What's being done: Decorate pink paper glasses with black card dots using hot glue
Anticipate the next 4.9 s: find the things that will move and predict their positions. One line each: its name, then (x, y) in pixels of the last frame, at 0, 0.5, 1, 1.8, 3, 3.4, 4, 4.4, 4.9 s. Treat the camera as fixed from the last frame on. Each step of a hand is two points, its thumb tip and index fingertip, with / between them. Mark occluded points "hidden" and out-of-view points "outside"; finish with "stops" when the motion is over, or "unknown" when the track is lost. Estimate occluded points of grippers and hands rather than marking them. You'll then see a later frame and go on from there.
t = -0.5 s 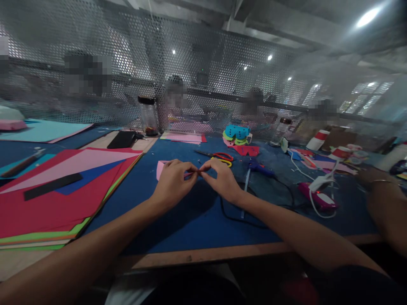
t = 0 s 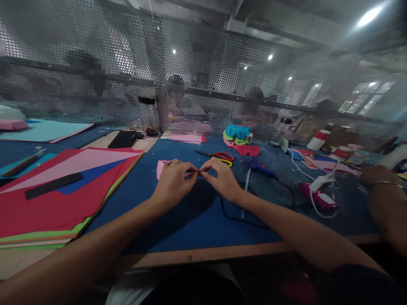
pink paper glasses: (161, 170) (161, 170) (161, 170) (162, 170) (161, 170) (161, 170) (172, 175) (172, 177) (174, 180)
right hand: (201, 172)/(202, 172) (202, 170)/(201, 171) (203, 170)/(203, 170) (202, 173)/(201, 171) (202, 173)/(200, 174) (202, 175)/(199, 174) (201, 173)/(201, 177) (200, 174)/(201, 178) (199, 178)/(201, 181)

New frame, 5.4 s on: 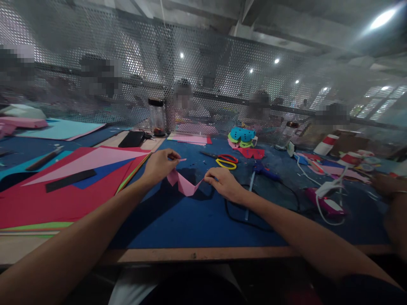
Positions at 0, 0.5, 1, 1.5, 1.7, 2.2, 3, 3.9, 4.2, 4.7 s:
pink paper glasses: (181, 182) (181, 184) (186, 201) (187, 203) (189, 204) (190, 206) (190, 207) (187, 212) stops
left hand: (180, 160)/(180, 159) (182, 162)/(182, 161) (198, 172)/(199, 172) (201, 176)/(201, 176) (199, 177)/(200, 178) (198, 178)/(200, 178) (198, 177)/(200, 178) (201, 177)/(203, 178) stops
right hand: (205, 178)/(206, 183) (210, 172)/(205, 176) (206, 173)/(204, 170) (204, 176)/(204, 176) (203, 177)/(203, 179) (204, 177)/(204, 179) (204, 177)/(203, 178) (205, 172)/(204, 174) stops

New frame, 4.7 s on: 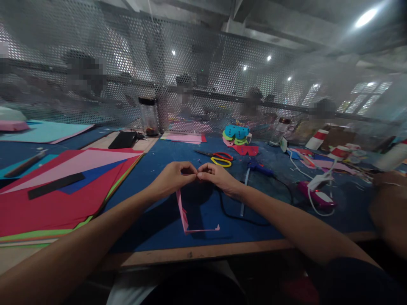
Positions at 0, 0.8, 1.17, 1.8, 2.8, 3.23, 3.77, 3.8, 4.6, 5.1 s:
pink paper glasses: (182, 211) (182, 210) (181, 210) (178, 214) (171, 217) stops

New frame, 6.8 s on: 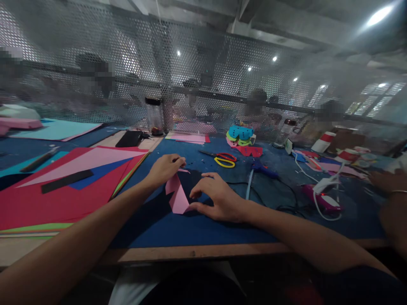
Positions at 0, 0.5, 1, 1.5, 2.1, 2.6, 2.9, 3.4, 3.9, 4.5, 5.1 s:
pink paper glasses: (177, 193) (183, 180) (186, 180) (188, 178) (188, 178) (189, 179) (189, 177) (187, 173) (184, 168) stops
blue hot glue gun: (262, 168) (262, 168) (262, 168) (262, 168) (262, 168) (257, 166) (260, 165) (246, 149) (220, 157) (209, 172) (208, 173)
left hand: (185, 159)/(185, 166) (183, 157)/(180, 165) (183, 157)/(178, 167) (180, 152)/(178, 164) (182, 155)/(182, 163) (179, 172)/(181, 172) (177, 172)/(179, 173) (175, 168)/(176, 171) (173, 165)/(174, 168) stops
right hand: (191, 209)/(190, 200) (204, 182)/(200, 181) (202, 181)/(200, 176) (210, 170)/(206, 168) (251, 150)/(249, 150) (265, 172)/(266, 167) (264, 170)/(267, 163) (244, 157)/(244, 155) (214, 169)/(215, 169) (209, 183)/(217, 185) (208, 184)/(218, 185)

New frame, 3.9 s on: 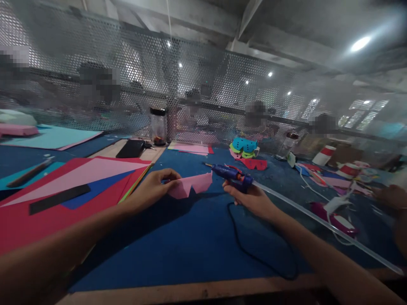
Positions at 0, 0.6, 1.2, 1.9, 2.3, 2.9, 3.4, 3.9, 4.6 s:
pink paper glasses: (191, 184) (190, 183) (191, 185) (191, 186) (191, 186) (191, 186) (190, 185) (179, 169) (169, 168)
blue hot glue gun: (233, 175) (222, 192) (221, 193) (220, 194) (219, 194) (219, 195) (219, 193) (234, 174) (226, 175)
left hand: (181, 181)/(182, 184) (180, 180)/(180, 181) (182, 182)/(181, 183) (183, 183)/(182, 184) (182, 183)/(182, 184) (182, 183)/(182, 184) (182, 183)/(181, 183) (172, 170)/(170, 169) (162, 167)/(160, 167)
right hand: (226, 188)/(224, 186) (221, 204)/(229, 206) (219, 204)/(229, 205) (218, 204)/(228, 205) (217, 205)/(226, 204) (217, 204)/(229, 205) (218, 204)/(229, 205) (223, 186)/(225, 187) (222, 185)/(229, 187)

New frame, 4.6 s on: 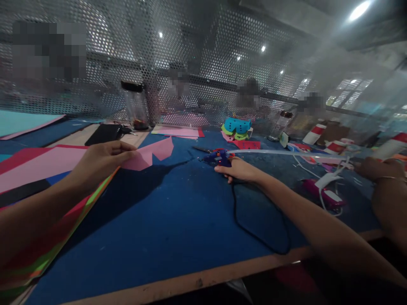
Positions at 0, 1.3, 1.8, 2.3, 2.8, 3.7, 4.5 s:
pink paper glasses: (151, 153) (160, 159) (165, 164) (169, 166) stops
blue hot glue gun: (218, 158) (220, 155) (209, 165) (206, 168) stops
left hand: (141, 152)/(139, 153) (147, 158)/(147, 158) (153, 161)/(153, 162) (157, 164)/(157, 164) stops
right hand: (214, 169)/(221, 171) (212, 169)/(216, 169) (203, 182)/(204, 180) (201, 182)/(203, 181) (202, 183)/(203, 181) (202, 183)/(205, 182) (203, 184)/(208, 186)

